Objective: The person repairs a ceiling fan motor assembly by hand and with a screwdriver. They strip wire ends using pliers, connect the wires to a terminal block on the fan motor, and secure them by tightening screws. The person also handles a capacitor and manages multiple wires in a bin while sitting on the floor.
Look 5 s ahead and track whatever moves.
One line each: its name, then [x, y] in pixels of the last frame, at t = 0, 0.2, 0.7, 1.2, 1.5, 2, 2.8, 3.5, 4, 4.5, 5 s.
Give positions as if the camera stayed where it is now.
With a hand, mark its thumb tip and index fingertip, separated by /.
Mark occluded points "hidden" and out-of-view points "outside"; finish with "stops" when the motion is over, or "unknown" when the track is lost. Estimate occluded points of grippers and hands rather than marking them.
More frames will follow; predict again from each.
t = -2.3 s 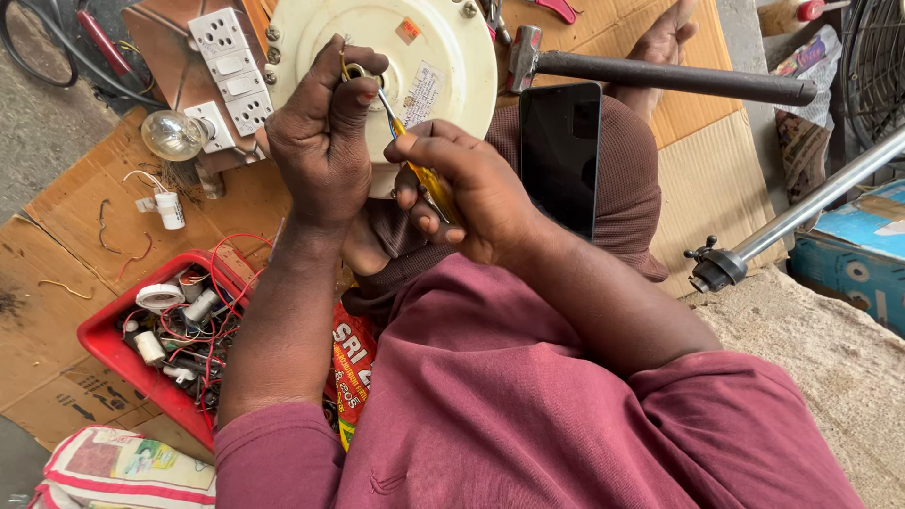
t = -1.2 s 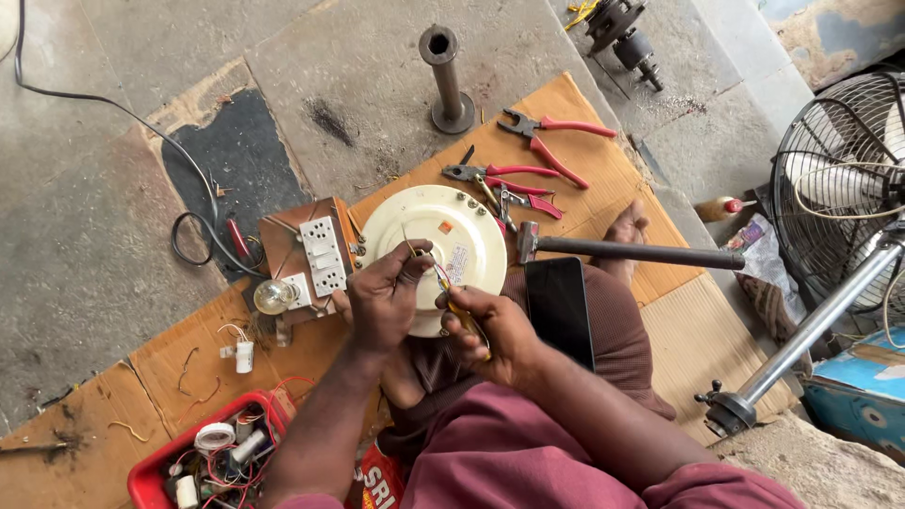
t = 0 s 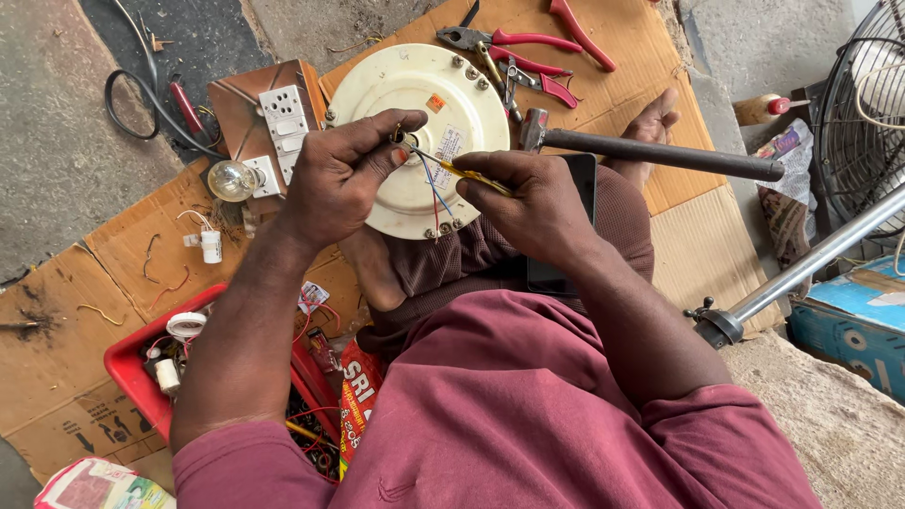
yellow-handled screwdriver: [474, 175] [473, 173] [461, 203] [463, 207] [461, 200] [438, 208] [448, 188] [443, 184] [446, 187] [446, 166] [463, 163]
round cream ceiling fan motor with wires: [416, 139] [416, 134] [421, 147] [426, 139] [424, 145] [420, 150] [435, 166] [417, 160] [417, 159] [418, 154] [420, 150]
left hand: [405, 153]/[418, 120] [404, 153]/[415, 124] [420, 145]/[412, 125] [425, 141]/[415, 117] [422, 144]/[409, 124] [419, 152]/[407, 128] [390, 146]/[387, 120] [413, 128]/[379, 104] [425, 121]/[373, 97] [439, 113]/[374, 95] [423, 119]/[385, 82]
right hand: [464, 190]/[457, 167] [458, 183]/[458, 160] [465, 184]/[453, 193] [474, 175]/[440, 198] [479, 166]/[434, 197] [415, 201]/[413, 216] [448, 190]/[444, 201] [433, 224]/[444, 162] [450, 203]/[448, 152] [458, 180]/[456, 155] [481, 162]/[474, 135]

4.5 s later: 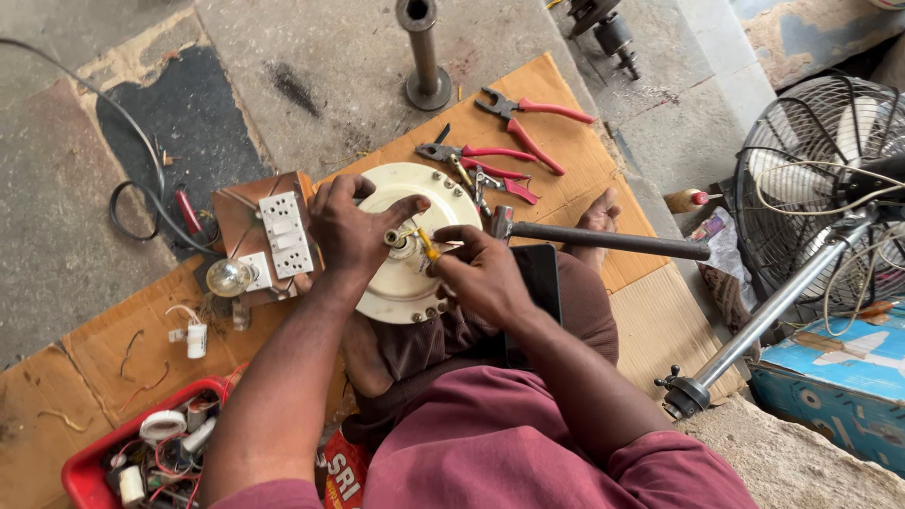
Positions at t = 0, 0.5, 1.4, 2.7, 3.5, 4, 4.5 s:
yellow-handled screwdriver: [430, 250] [445, 248] [410, 235] [630, 288] [638, 287] [497, 249] [460, 290]
white cylindrical capacitor with terminal block: [197, 339] [197, 339] [197, 339] hidden [106, 327] [98, 314] [355, 310]
round cream ceiling fan motor with wires: [404, 240] [405, 237] [400, 238] [379, 228] stops
left hand: [423, 207]/[368, 192] [410, 212]/[377, 182] [383, 244]/[375, 221] [144, 334]/[141, 333] [120, 336]/[123, 332] [228, 308]/[210, 291] [380, 311]/[382, 291]
right hand: [441, 263]/[439, 241] [461, 247]/[454, 224] [392, 254]/[383, 239] [626, 250]/[615, 251] [625, 234]/[632, 251] [473, 274]/[460, 264] [414, 312]/[410, 285]

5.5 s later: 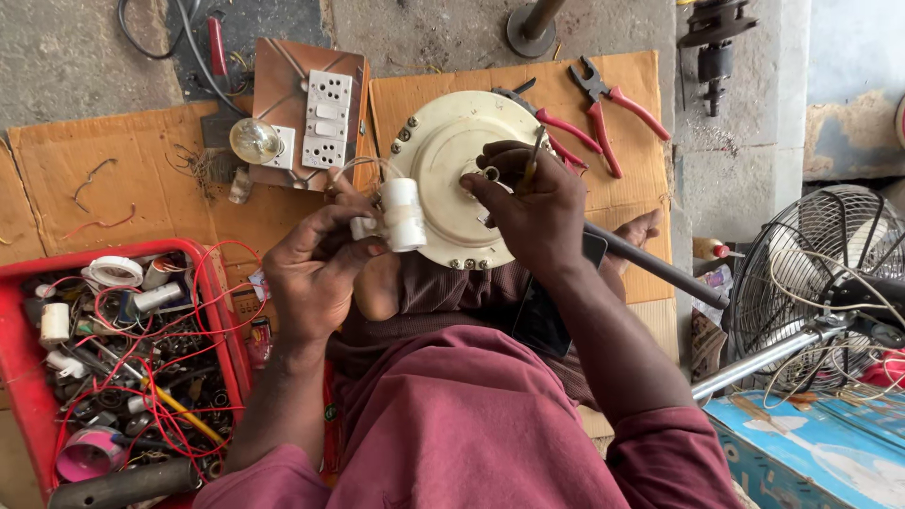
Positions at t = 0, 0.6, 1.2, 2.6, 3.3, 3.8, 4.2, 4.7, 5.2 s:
yellow-handled screwdriver: [529, 171] [532, 180] [571, 197] [526, 241] stops
white cylindrical capacitor with terminal block: [403, 215] [459, 242] [517, 180] [514, 164] stops
left hand: [374, 243]/[359, 212] [419, 253]/[410, 223] [492, 207]/[476, 179] [491, 198]/[473, 175] [488, 200]/[470, 177] stops
right hand: [469, 183]/[487, 157] [490, 205]/[478, 177] [521, 192]/[529, 170] [528, 259]/[529, 236] [533, 258]/[531, 237] [539, 258]/[532, 239] [529, 256]/[533, 249] [529, 255]/[534, 250] [533, 246]/[522, 259]

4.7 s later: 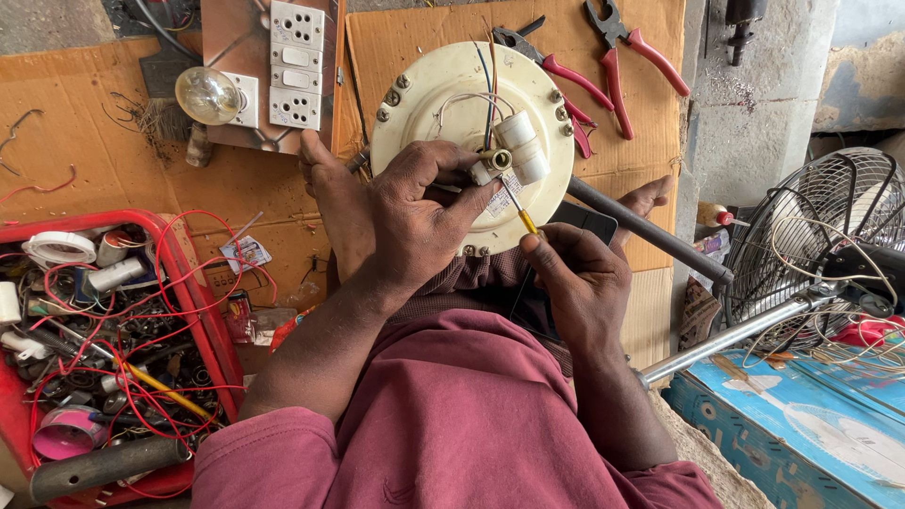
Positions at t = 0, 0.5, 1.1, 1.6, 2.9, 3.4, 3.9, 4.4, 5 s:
left hand: [494, 185]/[473, 161] [492, 186]/[470, 160] [496, 185]/[473, 162] [497, 187]/[473, 161] [493, 182]/[474, 160] [494, 183]/[472, 160] [494, 183]/[477, 159] [492, 180]/[476, 154] [496, 177]/[491, 140]
right hand: [532, 243]/[536, 235] [537, 232]/[523, 244] [528, 248]/[538, 231] [526, 249]/[544, 231] [539, 234]/[526, 237] [532, 232]/[532, 231] [528, 233]/[522, 238] [529, 229]/[517, 234] [517, 239]/[523, 211]

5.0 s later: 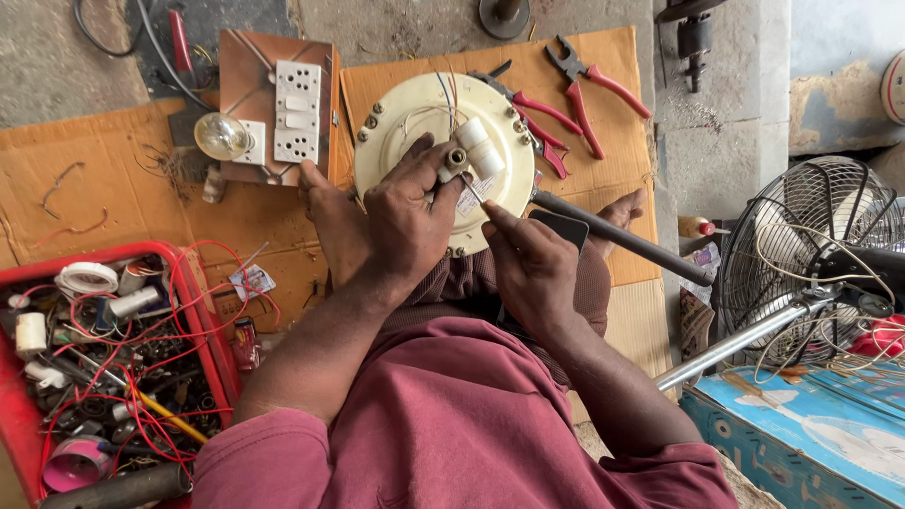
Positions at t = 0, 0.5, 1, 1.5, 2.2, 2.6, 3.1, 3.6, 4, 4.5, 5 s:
yellow-handled screwdriver: [489, 206] [494, 213] [490, 209] [487, 201] [487, 208] [477, 207] [597, 198] [608, 210] [508, 204] [476, 195] [531, 226]
white cylindrical capacitor with terminal block: [479, 148] [480, 150] [472, 149] [468, 131] [485, 144] [491, 144] [472, 196] [446, 126] [441, 136] [445, 140] [446, 130]
round cream ceiling fan motor with wires: [444, 163] [445, 169] [436, 167] [429, 139] [459, 164] [472, 165] [502, 179] [473, 154] [469, 155] [480, 161] [480, 142]
left hand: [462, 174]/[452, 140] [461, 172]/[450, 139] [460, 174]/[448, 139] [458, 166]/[446, 135] [453, 170]/[443, 142] [454, 171]/[444, 138] [465, 168]/[482, 137] [439, 149]/[432, 103] [426, 183]/[408, 135] [407, 193]/[406, 165] [405, 201]/[401, 167]
right hand: [488, 228]/[490, 202] [487, 232]/[486, 204] [488, 230]/[487, 199] [500, 214]/[495, 198] [482, 226]/[483, 199] [489, 213]/[474, 203] [596, 206]/[587, 197] [586, 194]/[597, 191] [476, 178]/[465, 187] [442, 174]/[438, 192] [499, 215]/[485, 219]

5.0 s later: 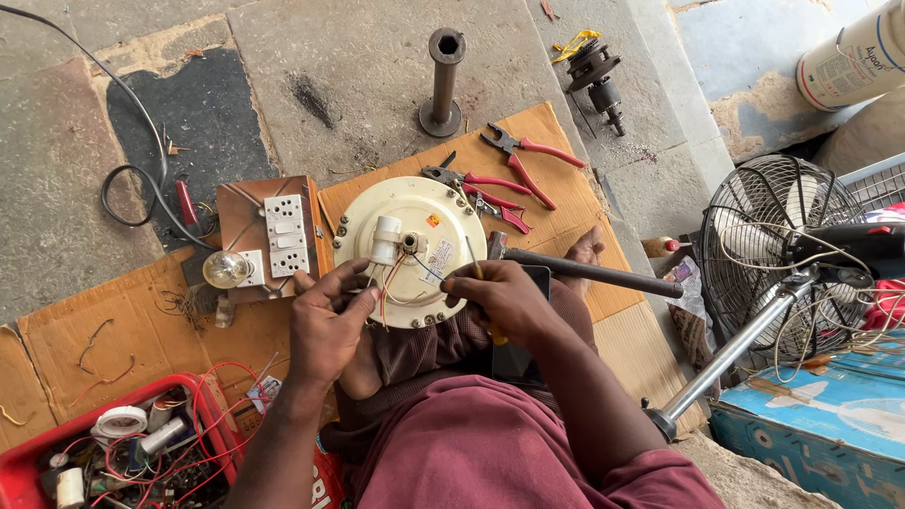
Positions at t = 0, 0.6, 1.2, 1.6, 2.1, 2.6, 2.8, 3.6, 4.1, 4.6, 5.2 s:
yellow-handled screwdriver: [484, 287] [504, 271] [483, 294] [490, 293] [505, 282] [489, 296] [491, 307] hidden hidden [493, 328] hidden
white cylindrical capacitor with terminal block: [386, 240] [386, 240] [386, 240] [386, 240] [386, 240] [375, 246] [372, 253] [374, 266] [373, 257] stops
round cream ceiling fan motor with wires: [410, 252] [410, 252] [410, 252] [410, 252] [410, 252] [391, 237] [386, 239] [386, 252] [391, 244] stops
left hand: [373, 290]/[366, 263] [403, 289]/[406, 284] [408, 275]/[411, 272] [414, 264]/[413, 258] [410, 279]/[403, 271] [425, 293]/[424, 289] [430, 298]/[426, 293] [434, 313]/[435, 300] [442, 292]/[436, 285] [444, 291]/[427, 288] [430, 302]/[417, 297]
right hand: [453, 284]/[445, 290] [468, 279]/[467, 278] [447, 304]/[446, 298] [452, 303]/[453, 298] [467, 289]/[466, 285] [448, 303]/[445, 297] [449, 304]/[451, 297] [458, 314]/[448, 297] [457, 295]/[461, 290] [479, 293]/[473, 283] [447, 308]/[450, 300]

